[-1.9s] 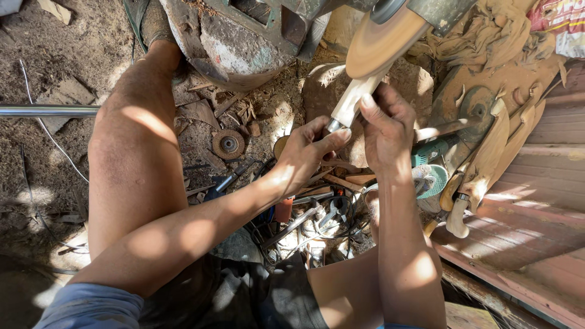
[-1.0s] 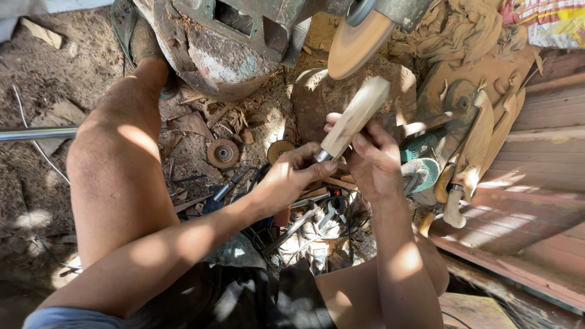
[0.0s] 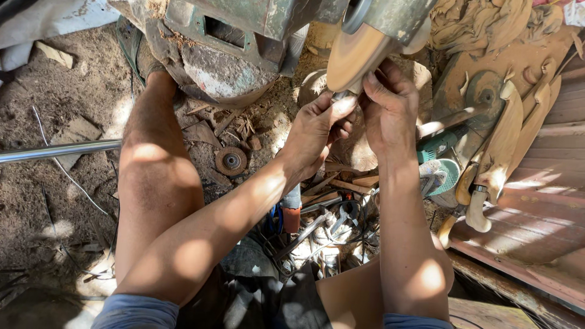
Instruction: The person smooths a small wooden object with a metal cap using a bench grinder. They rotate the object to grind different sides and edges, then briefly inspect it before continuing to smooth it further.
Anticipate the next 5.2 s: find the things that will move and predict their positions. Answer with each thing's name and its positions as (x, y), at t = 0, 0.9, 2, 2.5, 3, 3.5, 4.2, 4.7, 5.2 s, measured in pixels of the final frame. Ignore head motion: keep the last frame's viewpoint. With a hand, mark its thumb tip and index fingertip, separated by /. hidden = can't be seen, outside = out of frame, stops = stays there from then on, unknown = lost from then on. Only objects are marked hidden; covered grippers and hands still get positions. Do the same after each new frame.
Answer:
curved wooden handle with metal cap: (377, 66) (371, 66) (340, 127) (363, 88) (374, 68) (365, 73) (331, 109) (342, 135) (362, 100)
left hand: (347, 103)/(351, 102) (344, 96)/(349, 98) (320, 180)/(316, 171) (337, 128)/(342, 133) (338, 98)/(348, 102) (330, 106)/(340, 114) (316, 155)/(315, 160) (321, 184)/(310, 172) (340, 150)/(340, 142)
right hand: (372, 74)/(369, 52) (366, 70)/(367, 52) (341, 148)/(336, 129) (356, 110)/(359, 85) (365, 80)/(366, 60) (355, 84)/(355, 65) (328, 133)/(329, 105) (345, 158)/(332, 125) (362, 122)/(359, 93)

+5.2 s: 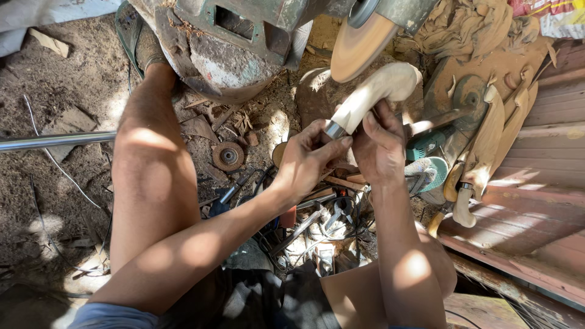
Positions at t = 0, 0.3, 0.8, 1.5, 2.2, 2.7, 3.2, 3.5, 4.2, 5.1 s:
curved wooden handle with metal cap: (367, 95) (373, 70) (377, 63) (343, 93) (349, 124) (356, 116) (364, 86) (377, 68) (378, 62) (322, 106)
left hand: (346, 144)/(345, 136) (347, 109)/(347, 107) (350, 95)/(350, 99) (329, 139)/(329, 134) (335, 174)/(325, 160) (343, 168)/(332, 153) (345, 135)/(343, 130) (344, 106)/(346, 101) (335, 95)/(343, 96) (303, 147)/(305, 149)
right hand: (367, 117)/(364, 89) (366, 84)/(367, 61) (371, 68)/(374, 50) (343, 106)/(341, 85) (352, 138)/(341, 114) (372, 130)/(350, 103) (365, 106)/(364, 79) (370, 85)/(371, 62) (368, 75)/(369, 57) (318, 127)/(316, 107)

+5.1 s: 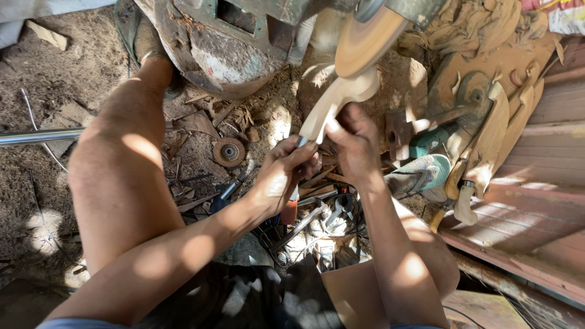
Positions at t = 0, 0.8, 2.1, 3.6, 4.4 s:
curved wooden handle with metal cap: (332, 101) (378, 100) (370, 74) (375, 94) (385, 60)
left hand: (312, 144)/(313, 146) (355, 152)/(346, 137) (336, 107)/(340, 109) (354, 146)/(351, 145) (356, 93)/(355, 94)
right hand: (328, 124)/(325, 103) (382, 119)/(372, 88) (361, 86)/(362, 64) (375, 116)/(368, 93) (381, 65)/(379, 45)

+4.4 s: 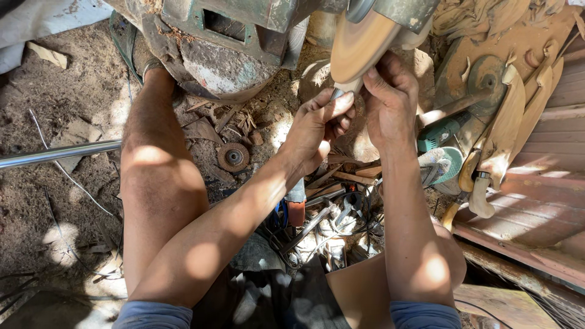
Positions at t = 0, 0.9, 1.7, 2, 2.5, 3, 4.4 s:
curved wooden handle with metal cap: (375, 64) (353, 125) (375, 80) (375, 63) (359, 76) (340, 87) (378, 69)
left hand: (348, 98)/(347, 100) (339, 178)/(331, 170) (354, 125)/(352, 124) (355, 102)/(355, 99) (335, 104)/(345, 101) (321, 124)/(328, 123) (356, 112)/(351, 116)
right hand: (370, 70)/(367, 49) (353, 145)/(343, 121) (376, 96)/(384, 61) (373, 71)/(380, 36) (363, 73)/(368, 44) (342, 95)/(345, 63) (372, 87)/(378, 55)

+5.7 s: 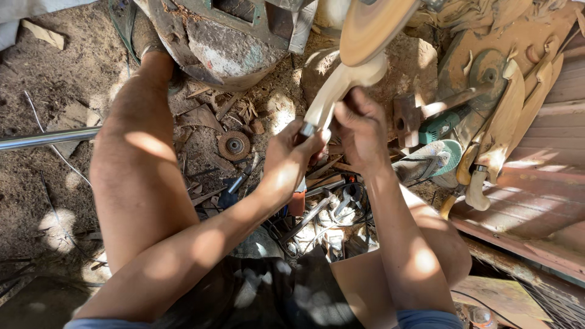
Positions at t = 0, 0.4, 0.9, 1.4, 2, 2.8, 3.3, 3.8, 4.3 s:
curved wooden handle with metal cap: (336, 90) (353, 105) (394, 67) (403, 40) (396, 42) (367, 67) (394, 49) (391, 49) (389, 51)
left hand: (324, 136)/(322, 135) (327, 148)/(318, 137) (352, 110)/(353, 98) (359, 77)/(361, 79) (357, 77)/(359, 81) (330, 103)/(333, 96) (357, 84)/(360, 86) (348, 83)/(354, 79) (348, 86)/(354, 79)
right hand: (339, 107)/(335, 93) (354, 122)/(343, 88) (390, 82)/(391, 55) (398, 52)/(407, 19) (390, 56)/(400, 25) (369, 77)/(378, 51) (393, 62)/(408, 32) (388, 62)/(404, 31) (387, 68)/(404, 38)

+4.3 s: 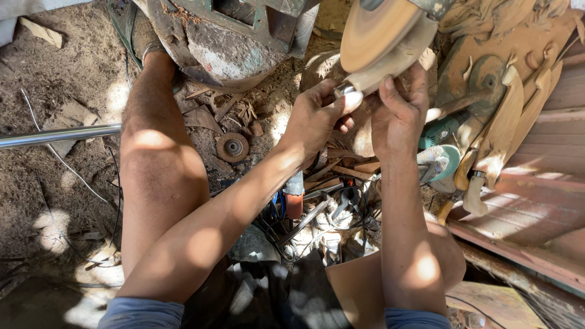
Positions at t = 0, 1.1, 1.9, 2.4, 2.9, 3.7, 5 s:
curved wooden handle with metal cap: (391, 65) (373, 81) (401, 65) (404, 60) (391, 70) (407, 64) (405, 59)
left hand: (350, 96)/(355, 90) (336, 103)/(341, 100) (346, 103)/(349, 86) (354, 92)/(359, 90) (343, 97)/(345, 100) (344, 104)/(357, 89) (354, 88)/(357, 94)
right hand: (389, 81)/(406, 53) (368, 91)/(387, 66) (387, 87)/(413, 50) (388, 78)/(417, 44) (373, 87)/(397, 56) (392, 84)/(419, 47) (389, 78)/(416, 49)

